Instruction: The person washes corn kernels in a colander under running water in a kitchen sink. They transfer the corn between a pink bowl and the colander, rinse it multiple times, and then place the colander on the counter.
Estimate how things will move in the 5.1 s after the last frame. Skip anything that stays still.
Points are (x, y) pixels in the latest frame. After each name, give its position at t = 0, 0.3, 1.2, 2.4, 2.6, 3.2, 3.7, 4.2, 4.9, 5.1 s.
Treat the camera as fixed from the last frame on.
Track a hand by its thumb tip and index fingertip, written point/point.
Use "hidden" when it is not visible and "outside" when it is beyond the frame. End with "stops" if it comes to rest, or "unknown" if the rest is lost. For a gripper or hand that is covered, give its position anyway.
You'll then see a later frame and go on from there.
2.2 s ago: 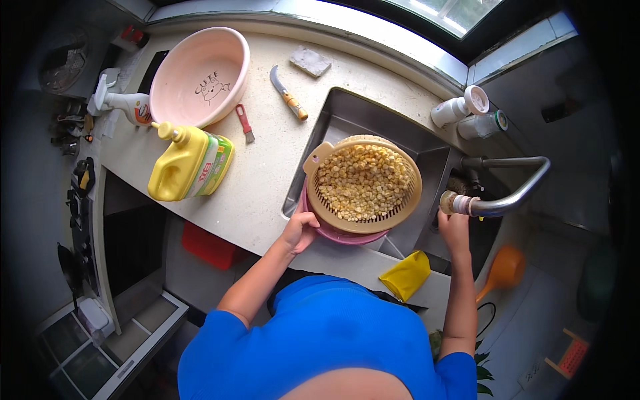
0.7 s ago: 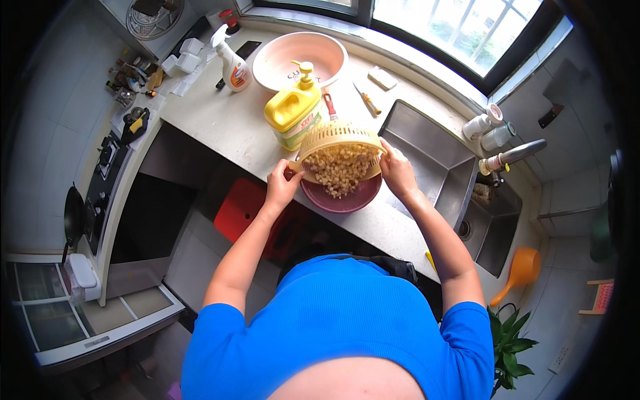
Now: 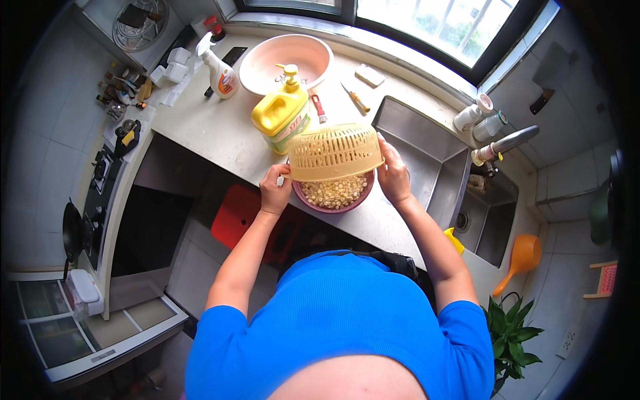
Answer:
beige plastic colander: (334, 153) (335, 163) (330, 133) (330, 127) (335, 125) (334, 133) (336, 124) (423, 180) (436, 187) (432, 186)
left hand: (291, 170)/(287, 170) (288, 177)/(286, 177) (294, 162)/(289, 155) (297, 164)/(291, 154) (301, 164)/(296, 154) (303, 173)/(299, 163) (298, 166)/(301, 161) (393, 176)/(388, 177) (409, 190)/(410, 196) (406, 194)/(406, 198)
right hand: (379, 157)/(381, 135) (378, 162)/(382, 137) (349, 164)/(342, 153) (337, 175)/(331, 167) (336, 129)/(338, 123) (340, 125)/(346, 123) (373, 188)/(382, 154) (489, 192)/(494, 192) (489, 191)/(486, 192) (460, 195)/(453, 195)

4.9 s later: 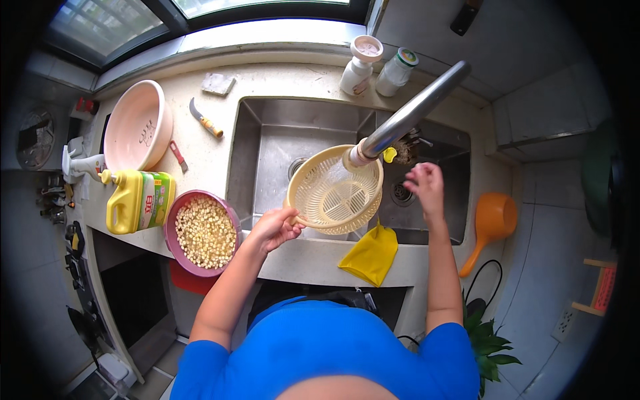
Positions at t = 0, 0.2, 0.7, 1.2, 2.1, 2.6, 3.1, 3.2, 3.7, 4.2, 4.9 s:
beige plastic colander: (335, 190) (331, 188) (336, 165) (307, 223) (349, 155) (302, 168) (324, 208) (321, 210) (306, 201) (322, 240) (306, 244)
left hand: (296, 210)/(301, 215) (300, 210)/(303, 213) (281, 233)/(277, 227) (245, 265)/(248, 263) (320, 187)/(319, 163) (264, 190)/(266, 159) (273, 236)/(269, 211) (268, 241)/(257, 214) (256, 212)/(251, 196) (280, 244)/(277, 228) (279, 261)/(281, 249)
right hand: (418, 165)/(418, 163) (366, 194)/(369, 183) (341, 187)/(344, 157) (332, 236)/(306, 209) (417, 170)/(422, 162) (404, 151)/(412, 141) (358, 220)/(349, 193) (358, 217)/(354, 190) (386, 233)/(390, 222) (394, 268)/(392, 263) (385, 300)/(377, 319)

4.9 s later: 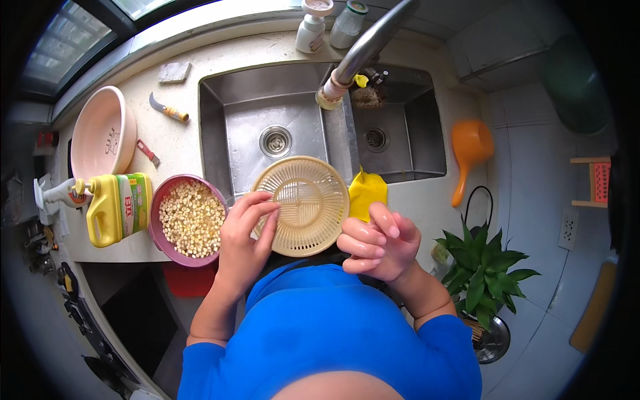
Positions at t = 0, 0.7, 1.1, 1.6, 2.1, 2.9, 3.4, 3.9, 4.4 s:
left hand: (275, 218)/(274, 204) (324, 249)/(321, 228) (323, 253)/(316, 238) (323, 253)/(320, 242) (318, 253)/(315, 239) (201, 256)/(198, 244) (184, 264)/(175, 252) (202, 245)/(196, 232) (216, 255)/(208, 241)
right hand: (400, 212)/(398, 236) (349, 220)/(349, 240) (349, 220)/(349, 240) (347, 224)/(347, 247) (345, 220)/(343, 242) (250, 223)/(234, 218) (217, 224)/(194, 221) (208, 212)/(193, 202) (179, 228)/(167, 223)

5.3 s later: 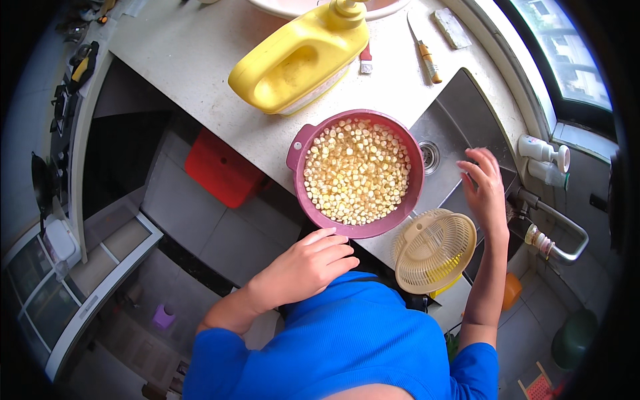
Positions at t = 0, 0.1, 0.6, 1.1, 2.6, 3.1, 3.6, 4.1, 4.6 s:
left hand: (338, 270)/(354, 262) (334, 273)/(347, 267) (339, 287)/(340, 288) (328, 283)/(344, 288) (329, 266)/(338, 260) (330, 268)/(340, 259) (334, 239)/(346, 228) (349, 205)/(347, 175) (355, 178)/(348, 137)
right hand: (472, 169)/(468, 154) (435, 186)/(434, 171) (348, 258)/(339, 248) (497, 237)/(497, 239) (461, 190)/(460, 179) (344, 193)/(351, 190) (477, 178)/(479, 167) (376, 200)/(367, 175) (356, 175)/(363, 139)

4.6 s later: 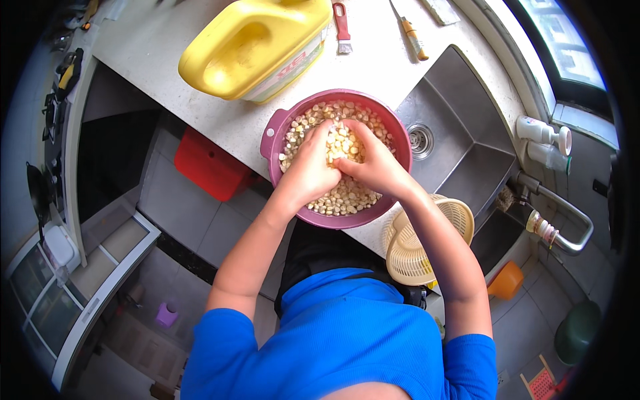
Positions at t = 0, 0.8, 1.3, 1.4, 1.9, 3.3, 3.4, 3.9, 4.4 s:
left hand: (338, 164)/(329, 121) (330, 190)/(312, 133) (331, 185)/(335, 141) (328, 186)/(335, 145) (317, 200)/(334, 171) (313, 205)/(329, 198) (313, 209)/(327, 203) (298, 188)/(321, 177) (339, 206)/(341, 180)
right hand: (338, 161)/(345, 122) (356, 186)/(362, 132) (358, 187)/(346, 143) (361, 187)/(345, 143) (381, 176)/(363, 140) (371, 192)/(359, 175) (374, 192)/(364, 173) (341, 176)/(325, 155) (392, 184)/(383, 170)

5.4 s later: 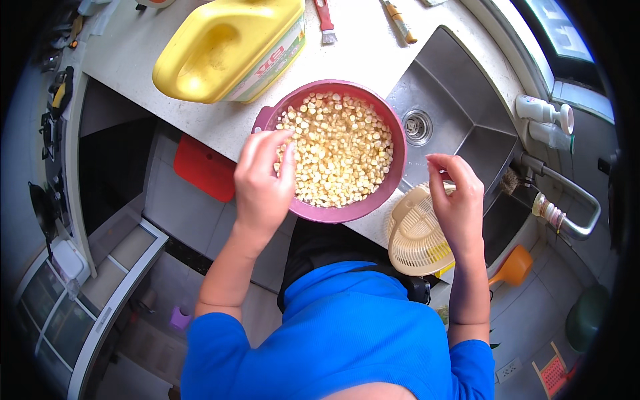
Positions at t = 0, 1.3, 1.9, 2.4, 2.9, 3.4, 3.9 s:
beige plastic colander: (424, 230) (427, 225) (473, 195) (490, 178) (497, 179) (546, 211) (501, 254)
dark pink bowl: (334, 150) (331, 143) (410, 110) (455, 93) (501, 91) (502, 189) (522, 166)
corn kernels: (334, 149) (348, 154) (454, 151) (497, 146) (509, 169) hidden hidden
left hand: (289, 148)/(287, 133) (295, 204)/(304, 170) (346, 175)/(355, 126) (404, 140)/(409, 86) (431, 108)/(453, 21) (464, 159)/(518, 168) (479, 140)/(538, 129)
right hand: (434, 168)/(433, 160) (449, 238)/(457, 227) (449, 207)/(467, 172) (458, 185)/(470, 156) (465, 191)/(473, 165) (495, 185)/(491, 162) (478, 202)/(490, 171)

